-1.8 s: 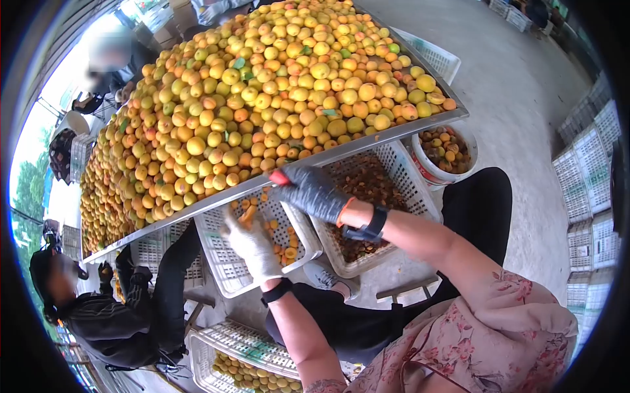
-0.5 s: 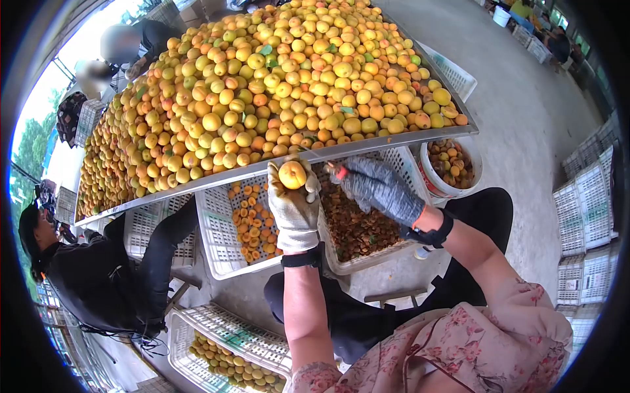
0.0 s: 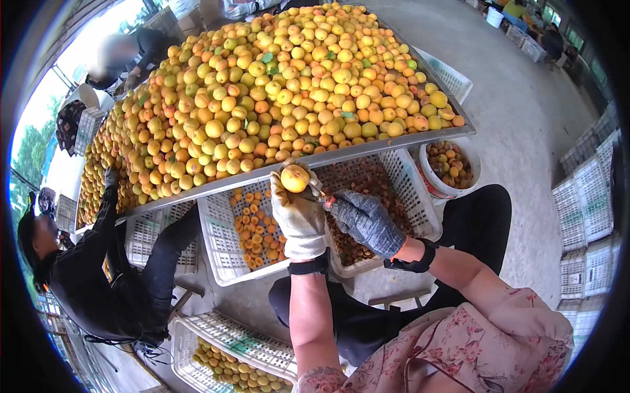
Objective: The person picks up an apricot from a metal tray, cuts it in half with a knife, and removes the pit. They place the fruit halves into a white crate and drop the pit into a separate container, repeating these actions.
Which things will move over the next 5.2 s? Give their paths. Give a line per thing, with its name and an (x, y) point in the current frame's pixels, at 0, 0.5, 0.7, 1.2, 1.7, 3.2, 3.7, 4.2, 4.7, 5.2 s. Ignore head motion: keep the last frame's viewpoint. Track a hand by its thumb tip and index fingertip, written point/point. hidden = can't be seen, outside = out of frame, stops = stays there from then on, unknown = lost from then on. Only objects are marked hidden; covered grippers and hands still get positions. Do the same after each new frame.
curved knife with red handle: (323, 198) (327, 188) (327, 179) (311, 174) (316, 171) hidden (303, 153) (315, 151) (350, 108) (324, 134)
yellow-orange apricot: (294, 178) (306, 176) (306, 167) (297, 159) (303, 160) (337, 172) (328, 179) (319, 185) (348, 145) (322, 175)
left hand: (268, 176)/(288, 162) (280, 174)/(297, 163) (287, 165)/(301, 153) (282, 162)/(301, 149) (291, 163)/(297, 152) (332, 167)/(325, 159) (301, 174)/(311, 168) (300, 174)/(327, 180) (267, 181)/(258, 180) (315, 172)/(313, 168)
right hand: (334, 209)/(328, 204) (333, 197)/(328, 203) (332, 182)/(327, 190) (314, 180)/(311, 189) (326, 176)/(324, 180) (335, 152)/(327, 158) (305, 168)/(318, 160) (313, 163)/(315, 160) (355, 119)/(336, 127) (323, 140)/(317, 147)

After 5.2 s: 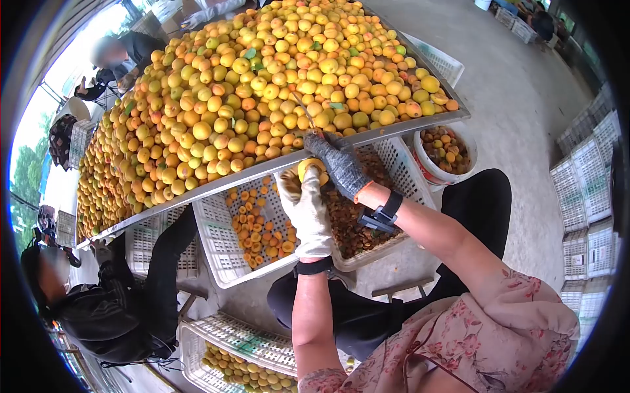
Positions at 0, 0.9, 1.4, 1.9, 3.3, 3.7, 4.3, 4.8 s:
curved knife with red handle: (312, 128) (353, 105) (352, 104) (329, 131) (376, 104) (378, 88) (333, 138) (326, 174)
yellow-orange apricot: (312, 171) (323, 182) (326, 179) (330, 173) hidden hidden hidden hidden
pale yellow apricot: hidden hidden hidden hidden hidden (364, 113) (303, 158) (294, 157)
left hand: (304, 168)/(303, 165) (295, 169)/(311, 163) (307, 163)/(323, 165) (302, 151)/(317, 150) (287, 179)/(268, 174) (323, 156)/(321, 142) (288, 167)/(290, 145) (279, 170)/(288, 144)
right hand: (311, 134)/(306, 142) (334, 120)/(327, 116) (336, 110)/(333, 117) (320, 157)/(324, 158) (378, 117)/(388, 115) (371, 118)/(365, 105) (334, 163)/(334, 135) (341, 180)/(336, 178)

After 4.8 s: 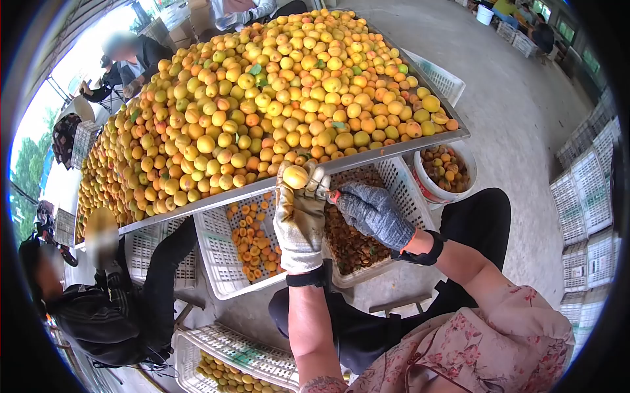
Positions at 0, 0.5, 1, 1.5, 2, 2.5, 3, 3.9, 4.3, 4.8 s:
curved knife with red handle: (326, 195) (325, 194) (312, 190) (305, 191) (309, 192) (309, 196) (313, 201) (303, 179) (321, 148) (292, 132)
pale yellow apricot: (295, 177) (298, 178) (289, 178) (294, 183) (297, 185) (295, 187) (290, 187) (302, 194) (308, 197) (292, 212)
left hand: (281, 188)/(290, 163) (286, 182)/(301, 174) (288, 183)/(292, 171) (279, 184)/(295, 173) (282, 184)/(296, 175) (281, 187)/(300, 180) (270, 188)/(293, 181) (297, 194)/(304, 185) (293, 186)/(315, 187) (269, 205)/(292, 196)
right hand: (341, 201)/(336, 198) (336, 206)/(332, 202) (319, 200)/(315, 202) (312, 196)/(311, 202) (314, 197)/(311, 202) (316, 201)/(316, 202) (325, 210)/(327, 208) (303, 194)/(312, 184) (320, 166)/(320, 168) (288, 152)/(277, 157)

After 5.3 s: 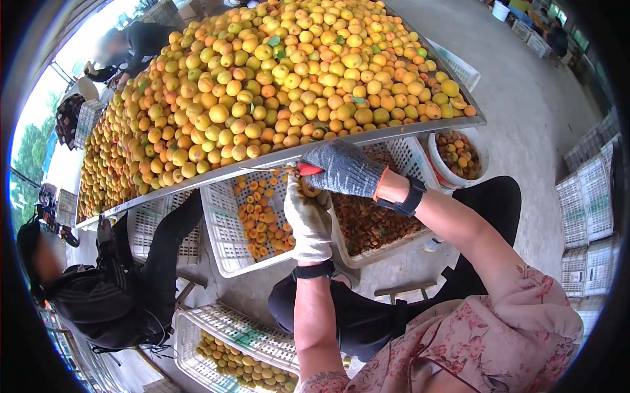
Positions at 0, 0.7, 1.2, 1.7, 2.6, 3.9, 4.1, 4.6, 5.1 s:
curved knife with red handle: (294, 169) (386, 94) (380, 107) (377, 112) (439, 91) (354, 181) (354, 181) (351, 178) (339, 158)
pale yellow apricot: (307, 186) (336, 178) (341, 174) (338, 177) hidden hidden hidden hidden hidden
orange blushed apricot: hidden hidden hidden hidden hidden (325, 166) (328, 167) (332, 167) (324, 144)
left hand: (290, 177)/(306, 180) (315, 163)/(338, 164) (319, 162)/(334, 154) (319, 163)/(332, 160) (307, 171)/(292, 172) (303, 162)/(325, 150) (305, 162)/(330, 151) (309, 159)/(338, 156) (316, 147)/(319, 135)
right hand: (307, 180)/(306, 165) (365, 110)/(355, 114) (356, 120)/(351, 115) (358, 118)/(347, 120) (431, 102)/(434, 100) (363, 190)/(360, 182) (364, 191)/(364, 181) (358, 189)/(354, 183) (349, 164)/(344, 165)

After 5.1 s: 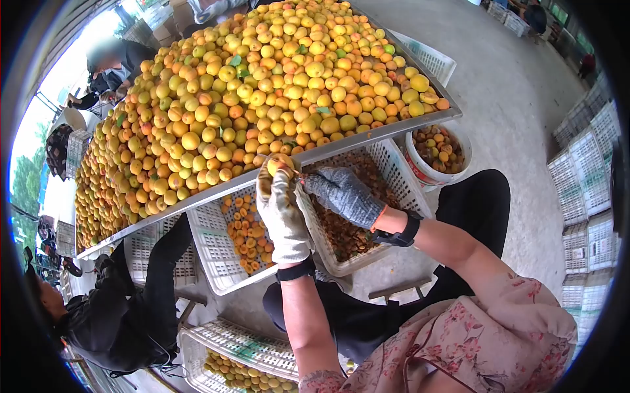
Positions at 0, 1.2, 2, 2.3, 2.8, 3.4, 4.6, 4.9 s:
curved knife with red handle: (299, 177) (293, 180) (287, 163) (270, 187) (300, 125) (295, 120) (307, 111) (304, 107)
orange blushed apricot: (281, 166) (278, 173) hidden hidden (280, 202) (293, 204) (302, 178) (272, 178)
left hand: (271, 171)/(276, 157) (262, 173)/(280, 168) (270, 182)/(273, 172) (270, 189)/(281, 178) (254, 192)/(287, 188) (267, 194)/(278, 180) (280, 174)/(302, 174) (254, 168)/(269, 168)
right hand: (308, 182)/(306, 182) (301, 184)/(305, 178) (275, 174)/(292, 176) (272, 201)/(283, 183) (300, 131)/(286, 147) (291, 131)/(282, 137) (303, 128)/(296, 123) (305, 115)/(296, 127)

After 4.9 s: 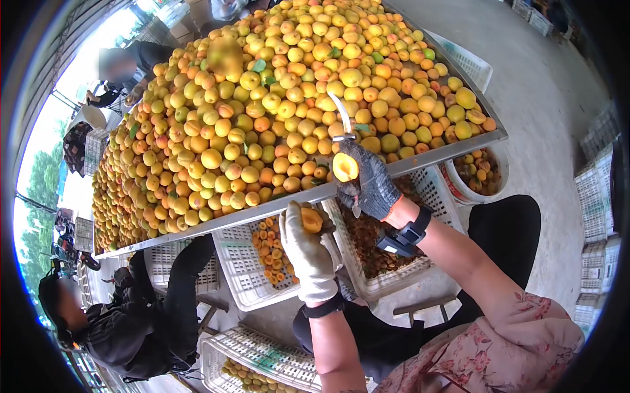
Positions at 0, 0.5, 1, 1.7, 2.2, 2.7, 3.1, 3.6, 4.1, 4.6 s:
curved knife with red handle: (346, 135) (304, 165) (317, 183) (362, 92) (319, 126) (221, 84) (236, 170) (247, 209) (274, 251) (292, 237)
orange blushed apricot: (309, 219) (307, 200) (324, 221) hidden hidden hidden hidden hidden hidden hidden
golden yellow apricot: hidden hidden hidden hidden hidden (224, 119) (236, 201) (236, 236) (246, 236) (267, 230)
left hand: (288, 209)/(305, 206) (316, 218)/(300, 205) (293, 243)/(290, 241) (377, 230)/(369, 228) (370, 214)/(359, 215) (277, 210)/(290, 196) (219, 264)/(226, 217) (228, 256)/(230, 226) (233, 256)/(236, 225) (253, 239)/(260, 218)
right hand: (348, 144)/(337, 158) (309, 176)/(300, 182) (320, 196)/(313, 200) (365, 106)/(364, 95) (334, 139)/(335, 125) (230, 126)/(223, 92) (248, 211)/(230, 168) (253, 234)/(248, 200) (298, 262)/(291, 245) (305, 249)/(302, 241)

